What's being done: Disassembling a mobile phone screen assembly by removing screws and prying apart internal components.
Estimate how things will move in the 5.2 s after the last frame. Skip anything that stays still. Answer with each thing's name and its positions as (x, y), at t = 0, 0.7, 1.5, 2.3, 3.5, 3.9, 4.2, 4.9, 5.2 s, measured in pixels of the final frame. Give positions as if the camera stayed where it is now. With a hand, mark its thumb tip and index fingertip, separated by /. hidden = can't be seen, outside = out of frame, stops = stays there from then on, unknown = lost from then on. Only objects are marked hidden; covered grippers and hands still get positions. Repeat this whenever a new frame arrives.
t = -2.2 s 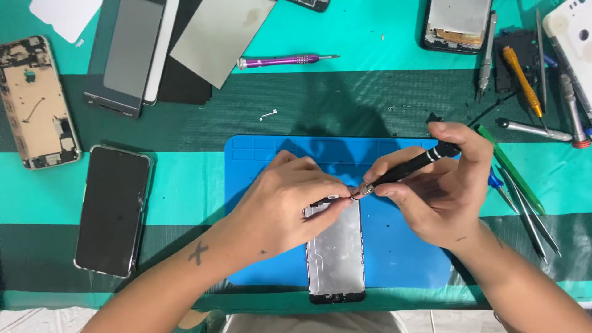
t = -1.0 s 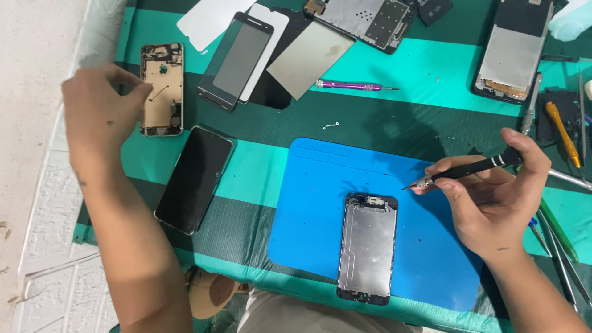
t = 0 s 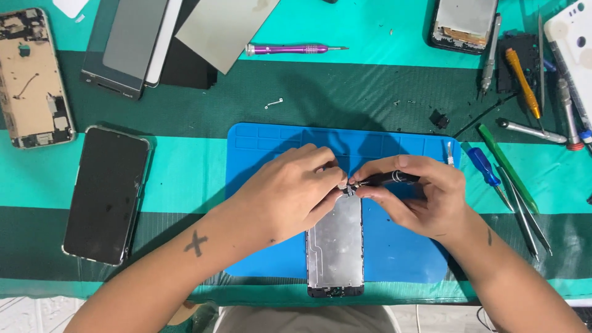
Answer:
black precision screwdriver: (384, 179) (371, 184) (367, 189) (378, 196) (376, 192) (372, 190) (375, 189) (373, 187) (374, 182)
left hand: (339, 194)/(331, 188) (337, 192)/(333, 187) (336, 189)/(340, 185) (365, 201)/(364, 181) (365, 200)/(386, 172) (353, 191)/(373, 167) (358, 195)/(371, 168) (365, 203)/(363, 171) (360, 196)/(355, 179)
right hand: (367, 199)/(397, 163) (360, 199)/(378, 176) (373, 198)/(359, 193) (371, 209)/(372, 190) (382, 198)/(369, 185) (362, 210)/(368, 191) (377, 199)/(369, 179) (380, 190)/(369, 177) (378, 188)/(368, 170)

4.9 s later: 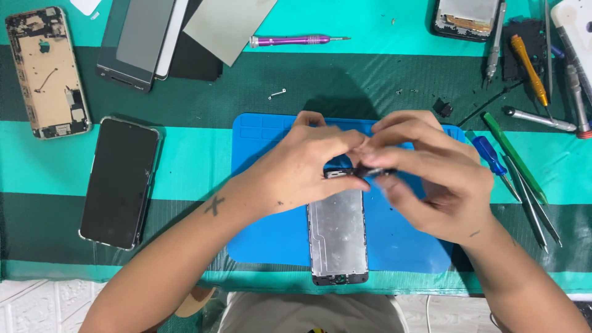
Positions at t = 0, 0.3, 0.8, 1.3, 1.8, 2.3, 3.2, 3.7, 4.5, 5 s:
black precision screwdriver: (372, 171) (373, 166) (387, 158) (475, 135) (496, 188) (519, 218) (393, 162) (430, 146) (419, 155) (401, 157)
thin yellow-handled craft knife: (460, 168) (460, 168) (460, 168) (460, 168) (468, 175) (493, 183) stops
left hand: (366, 191)/(365, 159) (361, 183)/(356, 166) (335, 170)/(349, 168) (386, 173)/(386, 171) (445, 142)/(435, 145) (436, 134)/(435, 137) (334, 174)/(324, 183) (347, 192)/(350, 177) (350, 196)/(349, 184) (332, 186)/(352, 182)
right hand: (378, 174)/(368, 161) (377, 172)/(366, 154) (400, 159)/(395, 137) (504, 132)/(533, 85) (460, 186)/(480, 180) (491, 199)/(501, 201) (391, 165)/(387, 160) (445, 137)/(440, 133) (419, 133)/(415, 138) (415, 147)/(412, 142)

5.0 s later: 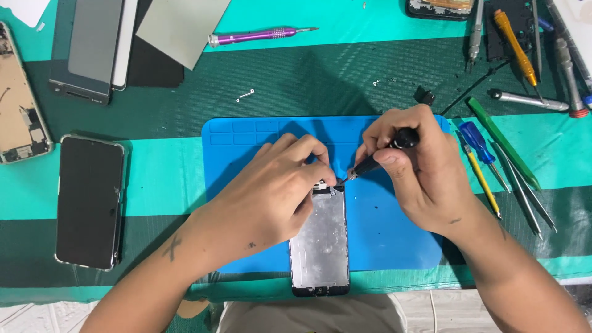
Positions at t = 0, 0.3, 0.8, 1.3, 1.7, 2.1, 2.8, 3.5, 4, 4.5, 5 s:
black precision screwdriver: (374, 161) (369, 165) (369, 164) (403, 170) (347, 199) (338, 197) (338, 196) (388, 190) (491, 183) (524, 185) (496, 193)
phone screen assembly with metal backplate: (318, 239) (317, 237) (316, 236) (314, 237) (314, 237) (314, 237) (314, 237) (320, 240) (367, 277) (345, 229) (341, 224)
left hand: (309, 191)/(331, 186) (308, 183)/(333, 191) (308, 179)/(333, 190) (268, 193)/(270, 186) (276, 204)/(286, 194) (276, 202)/(286, 193) (280, 200)/(287, 193) (348, 259)/(282, 201) (351, 279)/(358, 272) (313, 251)/(338, 248) (306, 250)/(334, 243)
right hand: (386, 152)/(386, 143) (375, 165)/(379, 150) (374, 161)/(381, 147) (424, 182)/(441, 159) (365, 211)/(346, 190) (356, 207)/(338, 189) (358, 204)/(338, 188) (402, 188)/(394, 181) (529, 184)/(507, 163) (572, 187)/(524, 175) (533, 200)/(493, 186)

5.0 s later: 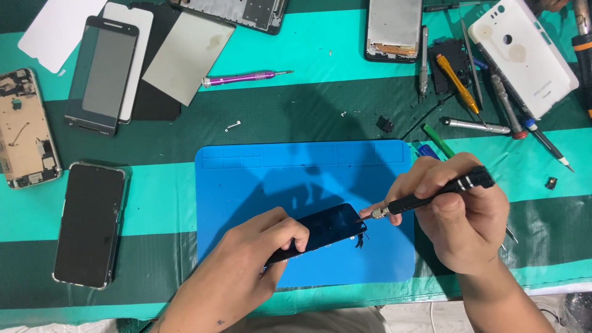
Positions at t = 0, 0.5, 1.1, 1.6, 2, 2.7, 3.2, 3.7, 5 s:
black precision screwdriver: (424, 197) (489, 167) (468, 166) (531, 147) (581, 119) (518, 125) (471, 177) (436, 228) (408, 203)
phone screen assembly with metal backplate: (310, 233) (336, 265) (356, 280) (347, 280) (344, 282) (336, 249) (332, 240) (326, 233) (323, 228)
left hand: (283, 260)/(305, 251) (320, 267)/(350, 219) (323, 277)/(349, 229) (314, 282)/(358, 236) (313, 290)/(356, 235) (318, 250)/(359, 185) (346, 254)/(354, 172) (342, 238)/(341, 193) (339, 219)/(338, 170)
right hand: (445, 199)/(424, 192) (544, 152)/(502, 153) (529, 145)/(478, 153) outside/(556, 141) outside (577, 103)/(540, 73) (525, 189)/(569, 161) (428, 226)/(443, 214) (394, 212)/(419, 188)

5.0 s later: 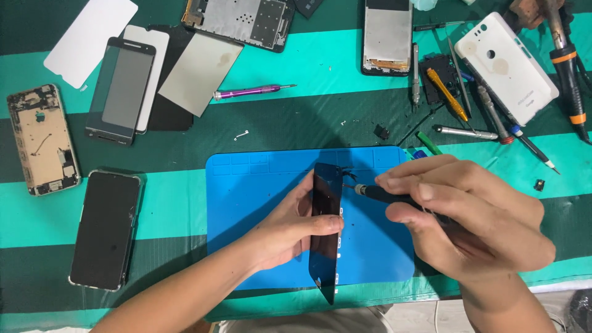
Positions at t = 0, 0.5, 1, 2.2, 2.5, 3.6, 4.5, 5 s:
black precision screwdriver: (402, 201) (407, 197) (408, 201) (403, 194) (405, 194) (403, 193) (440, 171) (446, 188)
phone screen assembly with metal backplate: (326, 231) (327, 233) (327, 232) (327, 233) (327, 232) (327, 232) (326, 222) (362, 211)
left hand: (340, 222)/(339, 177) (341, 227)/(341, 180) (343, 231)/(339, 197) (342, 229)/(340, 194) (341, 226)/(338, 195) (341, 226)/(342, 186) (337, 205)/(347, 170) (383, 196)/(380, 153)
right hand: (391, 209)/(412, 187) (398, 210)/(429, 181) (407, 218)/(433, 189) (417, 210)/(429, 162) (405, 200)/(439, 159) (396, 208)/(437, 187) (461, 174)/(485, 170) (468, 198)/(483, 202)

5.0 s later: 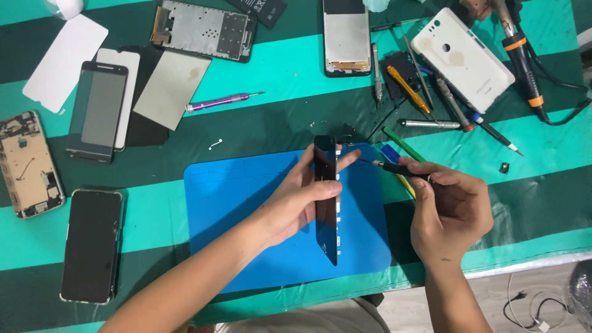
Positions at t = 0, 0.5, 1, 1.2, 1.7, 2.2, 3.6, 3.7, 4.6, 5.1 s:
black precision screwdriver: (402, 170) (399, 159) (400, 164) (403, 166) (425, 169) (324, 142) (339, 152) (336, 151) (326, 175) (321, 159)
phone screen assembly with metal backplate: (327, 199) (321, 189) (326, 179) (324, 178) (312, 186) (284, 178) (287, 184) (285, 184) (287, 176) (286, 172)
left hand: (341, 183)/(343, 144) (333, 177)/(334, 129) (335, 180)/(345, 138) (336, 178)/(344, 139) (320, 172)/(330, 135) (275, 158)/(290, 126) (285, 174)/(301, 124) (285, 175)/(302, 130) (289, 164)/(295, 121) (287, 159)/(292, 117)
right hand: (422, 178)/(435, 181) (416, 164)/(431, 163) (423, 173)/(438, 174) (426, 177)/(444, 178) (443, 172)/(460, 169) (349, 161)/(359, 110) (370, 147)/(379, 112) (369, 141)/(374, 105) (351, 185)/(359, 160) (337, 166)/(337, 130)

